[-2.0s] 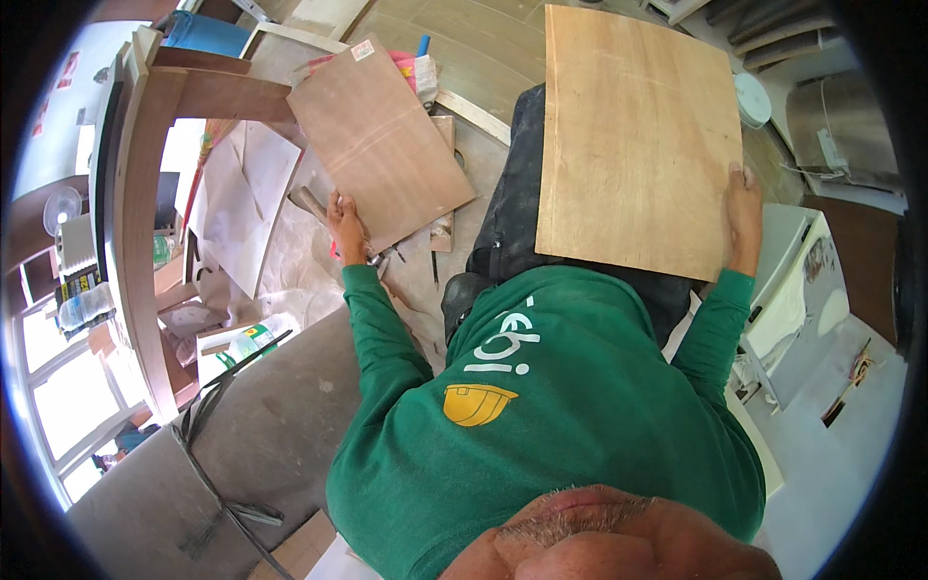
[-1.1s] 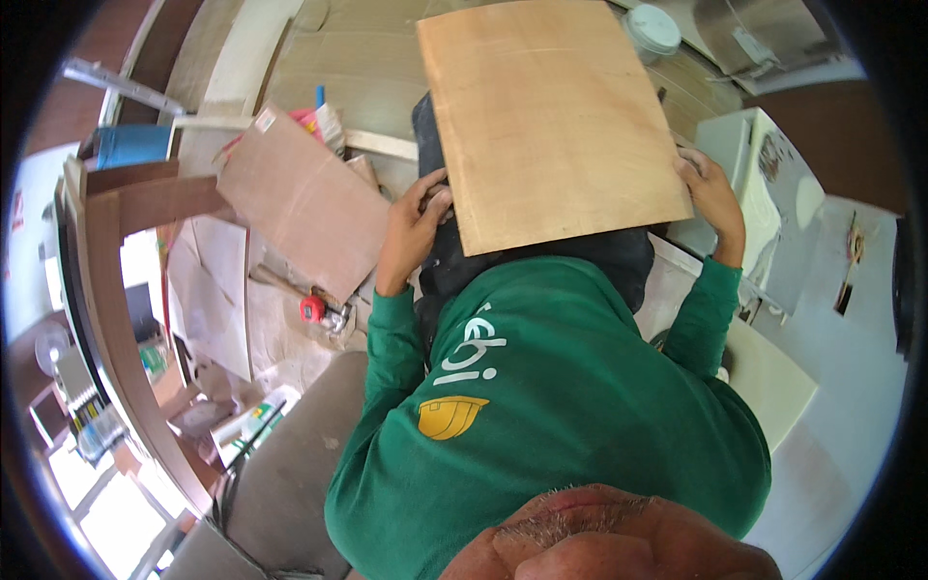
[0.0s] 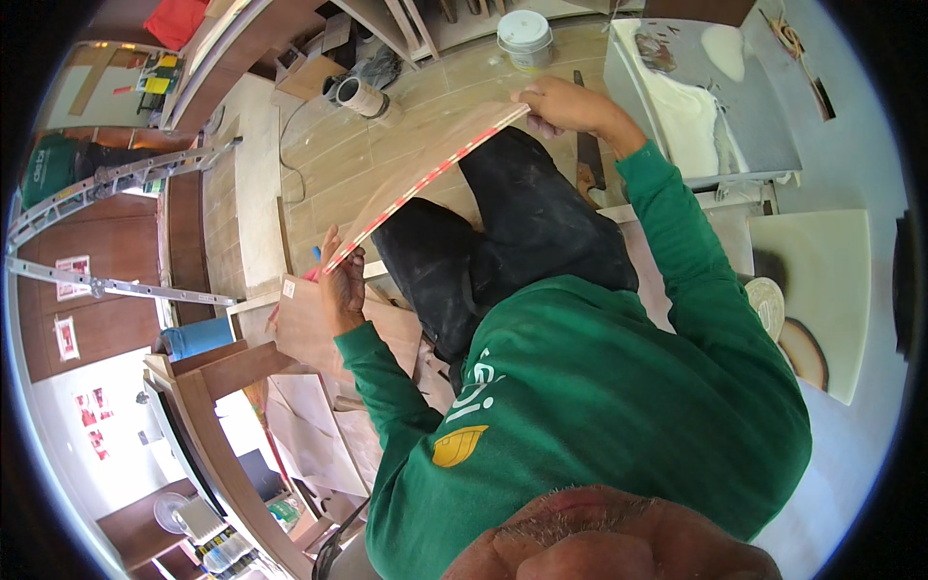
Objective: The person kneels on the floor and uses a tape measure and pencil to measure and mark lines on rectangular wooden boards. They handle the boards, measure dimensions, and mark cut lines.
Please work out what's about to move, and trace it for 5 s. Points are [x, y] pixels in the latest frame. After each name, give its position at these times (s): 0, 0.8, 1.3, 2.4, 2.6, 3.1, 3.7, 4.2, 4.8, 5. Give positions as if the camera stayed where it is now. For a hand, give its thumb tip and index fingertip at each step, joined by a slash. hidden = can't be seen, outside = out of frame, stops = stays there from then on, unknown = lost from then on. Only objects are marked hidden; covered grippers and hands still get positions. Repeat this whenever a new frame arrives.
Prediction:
large plywood board: [428, 171] [435, 172] [435, 172] [326, 101] [399, 132] [476, 180] [466, 183] stops
black pencil with yellow end: [451, 380] [451, 380] [451, 380] [451, 380] [451, 380] [451, 380] [451, 380] [453, 375] [421, 311] [442, 245]
left hand: [332, 239]/[344, 227] [361, 240]/[370, 226] [381, 253]/[388, 235] [178, 131]/[191, 119] [253, 141]/[270, 138] [376, 193]/[372, 193] [373, 411]/[372, 411] [469, 382]/[464, 387] [438, 333]/[439, 323] [407, 369]/[394, 366]
right hand: [512, 94]/[533, 121] [535, 98]/[527, 94] [550, 120]/[531, 112] outside outside [491, 80]/[496, 74] [527, 38]/[533, 25] [470, 80]/[472, 61] [420, 326]/[421, 322] [429, 251]/[439, 263]

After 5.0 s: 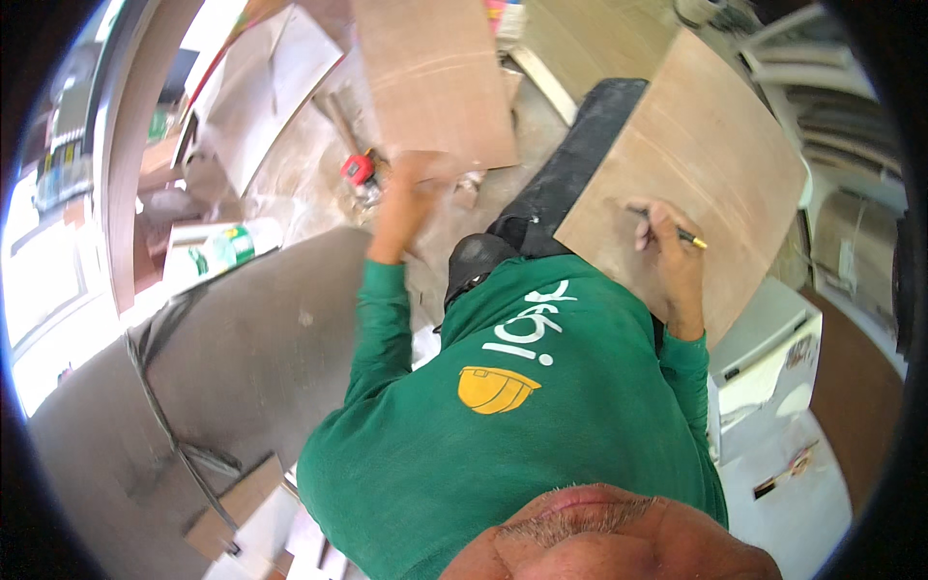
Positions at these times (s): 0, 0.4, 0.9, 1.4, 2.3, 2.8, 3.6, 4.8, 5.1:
large plywood board: [693, 186] [693, 186] [693, 186] [693, 186] [693, 186] [693, 186] [675, 157] [674, 206] [674, 206]
black pencil with yellow end: [668, 228] [749, 253] [728, 244] [671, 278] [643, 298] [695, 287] [757, 259] [695, 301] [705, 325]
red tape measure: [357, 170] [356, 175] [393, 163] [615, 271] [563, 276] [585, 275] [565, 249] [574, 232] [568, 241]
left hand: [451, 187]/[442, 167] [366, 185]/[347, 157] [359, 148]/[391, 134] [599, 287]/[614, 218] [542, 294]/[576, 255] [567, 288]/[583, 252] [548, 196]/[580, 178] [564, 215]/[542, 208] [558, 219]/[544, 211]
right hand: [653, 206]/[628, 205] [740, 228]/[719, 210] [710, 220]/[695, 202] [629, 258]/[622, 248] [598, 292]/[604, 279] [678, 264]/[691, 252] [753, 248]/[766, 241] [670, 287]/[675, 286] [687, 309]/[692, 305]

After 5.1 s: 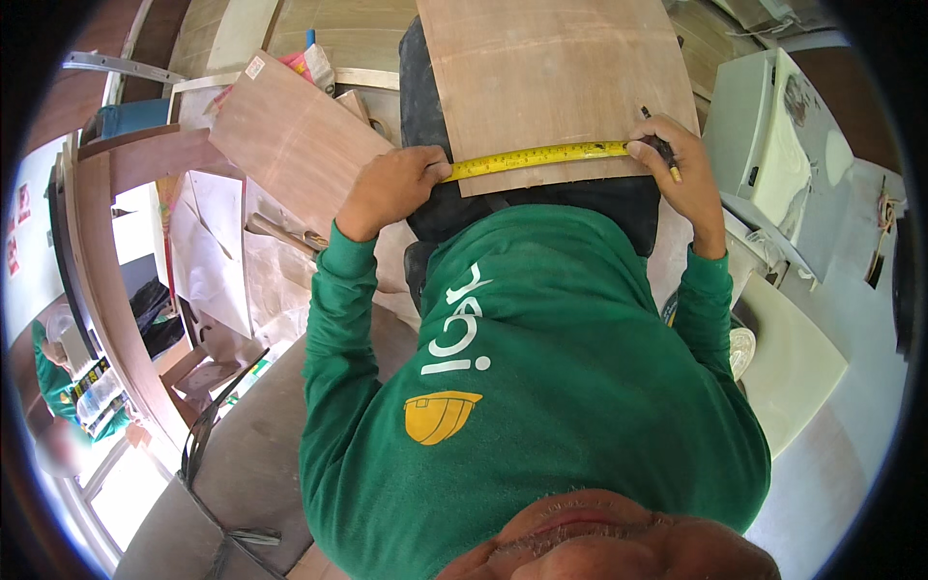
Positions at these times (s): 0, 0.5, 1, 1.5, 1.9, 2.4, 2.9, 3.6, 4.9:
black pencil with yellow end: [661, 144] [614, 158] [584, 153] [556, 162] [548, 160] [549, 160] [524, 167] [605, 164] [545, 156]
right hand: [635, 147]/[640, 140] [593, 157]/[598, 147] [561, 157]/[566, 149] [534, 164]/[540, 154] [527, 164]/[534, 154] [526, 165]/[530, 155] [505, 172]/[511, 160] [582, 158]/[574, 140] [525, 162]/[522, 143]

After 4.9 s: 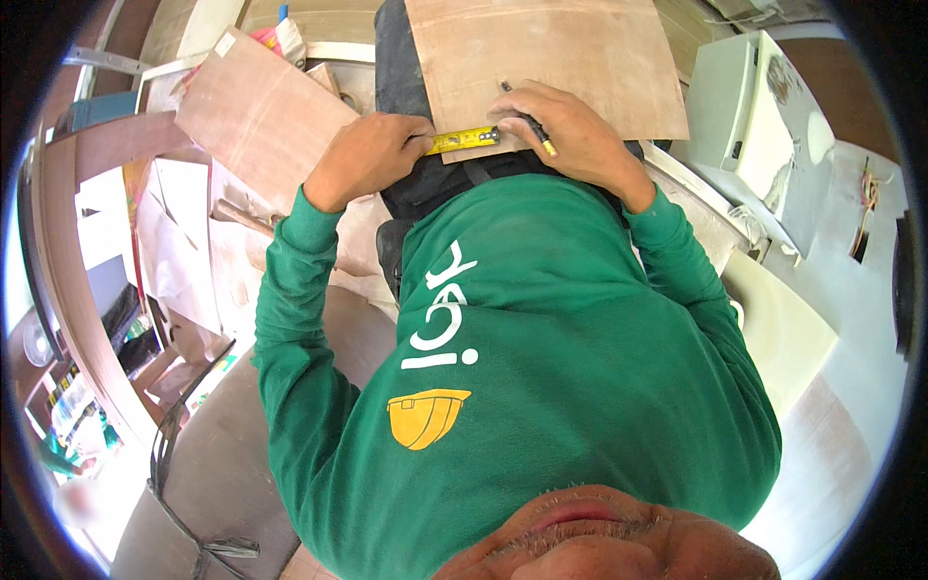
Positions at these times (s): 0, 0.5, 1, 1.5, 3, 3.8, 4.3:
right hand: [509, 126]/[505, 108] [500, 148]/[497, 122] [516, 148]/[518, 122] [525, 146]/[524, 119] [509, 149]/[508, 122] stops

